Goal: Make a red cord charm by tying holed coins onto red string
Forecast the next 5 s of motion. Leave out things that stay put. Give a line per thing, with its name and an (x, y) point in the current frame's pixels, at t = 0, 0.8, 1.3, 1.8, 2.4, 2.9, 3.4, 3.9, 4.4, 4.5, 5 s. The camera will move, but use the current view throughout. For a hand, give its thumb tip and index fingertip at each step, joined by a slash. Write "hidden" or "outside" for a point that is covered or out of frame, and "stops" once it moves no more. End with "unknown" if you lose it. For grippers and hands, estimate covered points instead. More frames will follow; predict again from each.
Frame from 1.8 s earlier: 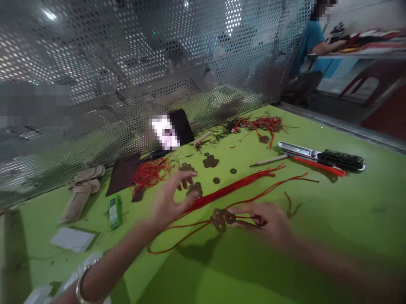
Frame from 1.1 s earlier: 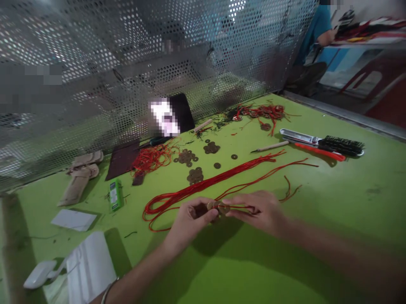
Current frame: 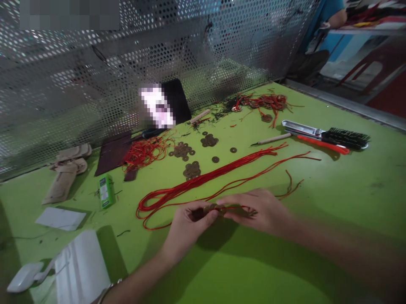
holed coin cluster tied with red cord: (219, 209) (210, 205) (209, 209) (206, 211) (205, 205) (200, 207) (206, 207) stops
left hand: (221, 213)/(221, 212) (216, 207)/(213, 210) (219, 210)/(213, 216) (212, 208)/(210, 211) (207, 204)/(206, 205) (206, 201)/(202, 199) (209, 206)/(208, 205) (211, 208)/(211, 207) (210, 208)/(210, 207) (211, 210)/(210, 208) (212, 211)/(212, 211)
right hand: (227, 218)/(217, 203) (239, 184)/(235, 181) (228, 209)/(223, 207) (258, 166)/(254, 163) (301, 139)/(299, 136) (226, 233)/(219, 237) (215, 226)/(210, 224) (216, 228)/(210, 225) (214, 230)/(208, 227) (214, 227)/(209, 224) (215, 220)/(212, 219)

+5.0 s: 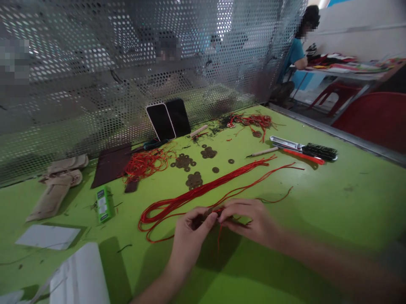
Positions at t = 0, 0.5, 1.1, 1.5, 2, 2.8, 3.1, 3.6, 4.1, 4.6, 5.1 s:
holed coin cluster tied with red cord: (216, 215) (214, 214) (212, 217) (216, 220) (233, 230) (229, 223) (228, 226) (228, 224) (226, 226) (224, 225) (223, 227)
left hand: (220, 215)/(219, 217) (216, 212)/(215, 213) (212, 213)/(213, 213) (215, 221)/(214, 217) (231, 239)/(238, 234) (220, 237)/(231, 231) (228, 236)/(231, 232) (223, 231)/(226, 229) (223, 231)/(231, 227) (226, 227)/(228, 228) (228, 235)/(229, 234)
right hand: (223, 224)/(220, 224) (231, 220)/(217, 209) (262, 168)/(252, 160) (293, 154)/(284, 145) (237, 236)/(224, 233) (235, 226)/(236, 225) (232, 237)/(235, 230) (236, 230)/(236, 228) (231, 227)/(232, 227) (233, 219)/(234, 222) (237, 212)/(237, 217)

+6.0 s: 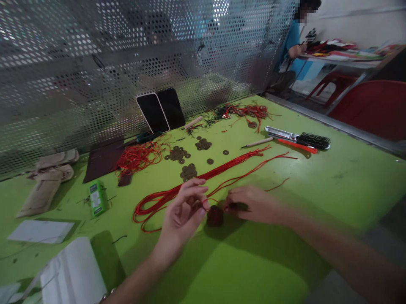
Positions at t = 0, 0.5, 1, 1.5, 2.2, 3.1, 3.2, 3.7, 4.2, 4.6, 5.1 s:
holed coin cluster tied with red cord: (215, 216) (213, 216) (216, 211) (217, 213) (217, 210) (219, 210) (219, 208) (221, 206) (223, 205) (222, 206) (222, 211)
left hand: (206, 210)/(205, 191) (185, 194)/(193, 184) (215, 220)/(216, 218) (218, 219)/(221, 222) (219, 223)/(222, 223) (220, 221)/(225, 220) (220, 220)/(223, 218) (212, 220)/(214, 224) (211, 219)/(211, 225) (207, 218)/(207, 226) (203, 225)/(206, 234)
right hand: (231, 211)/(225, 212) (226, 212)/(224, 214) (226, 210)/(223, 212) (223, 233)/(218, 210) (222, 218)/(224, 220) (229, 216)/(225, 217) (230, 215)/(227, 213) (237, 196)/(234, 197) (232, 186)/(234, 184) (239, 195)/(242, 191) (248, 180)/(241, 182)

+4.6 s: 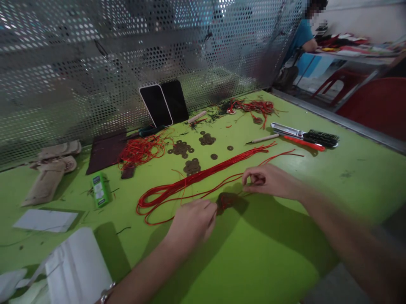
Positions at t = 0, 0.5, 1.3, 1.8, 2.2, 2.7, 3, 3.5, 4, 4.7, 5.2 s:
left hand: (210, 213)/(210, 220) (206, 219)/(209, 227) (221, 220)/(214, 201) (217, 214)/(216, 203) (218, 214)/(216, 203) (217, 214)/(212, 210) (209, 214)/(209, 221) (219, 217)/(206, 212) (214, 215)/(210, 208) (213, 214)/(209, 216) (210, 214)/(207, 219)
right hand: (244, 190)/(246, 186) (254, 176)/(245, 178) (235, 198)/(224, 192) (231, 205)/(221, 199) (232, 206)/(223, 199) (234, 204)/(228, 199) (234, 203)/(231, 202) (233, 209)/(226, 199) (230, 211)/(224, 205) (233, 207)/(224, 202) (233, 202)/(231, 201)

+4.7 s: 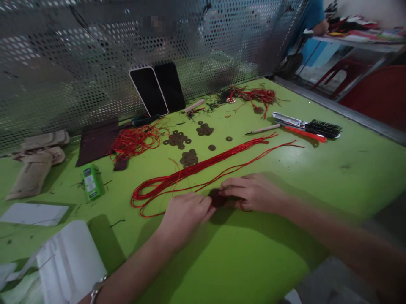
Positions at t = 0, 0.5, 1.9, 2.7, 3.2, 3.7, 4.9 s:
left hand: (210, 207)/(205, 208) (206, 206)/(204, 211) (211, 205)/(212, 200) (219, 199)/(225, 203) (215, 197)/(222, 199) (214, 197)/(218, 194) (220, 202)/(222, 196)
right hand: (230, 200)/(222, 194) (231, 194)/(229, 193) (232, 192)/(230, 192) (225, 195)/(219, 185) (223, 204)/(218, 201) (223, 213)/(218, 194) (224, 205)/(220, 197)

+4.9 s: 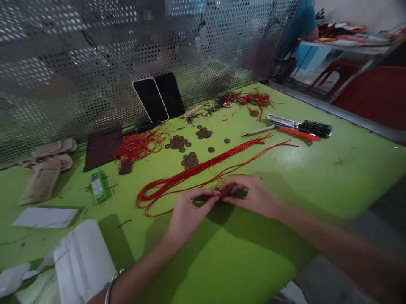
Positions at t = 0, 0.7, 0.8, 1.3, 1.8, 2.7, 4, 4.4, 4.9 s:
holed coin cluster tied with red cord: (220, 194) (223, 188) (223, 188) (232, 185) (237, 181) (247, 179) (253, 184) (250, 202) (231, 207)
left hand: (220, 199)/(222, 194) (207, 200)/(213, 200) (206, 199)/(211, 200) (217, 201)/(220, 199) (235, 218)/(235, 206) (208, 209)/(217, 209) (233, 208)/(228, 181) (242, 219)/(243, 217) (176, 219)/(191, 206)
right hand: (224, 203)/(220, 195) (241, 173)/(240, 171) (242, 175)/(241, 171) (246, 173)/(245, 169) (245, 178)/(244, 178) (258, 161)/(256, 159) (270, 191)/(282, 200) (255, 192)/(242, 184) (236, 208)/(232, 196)

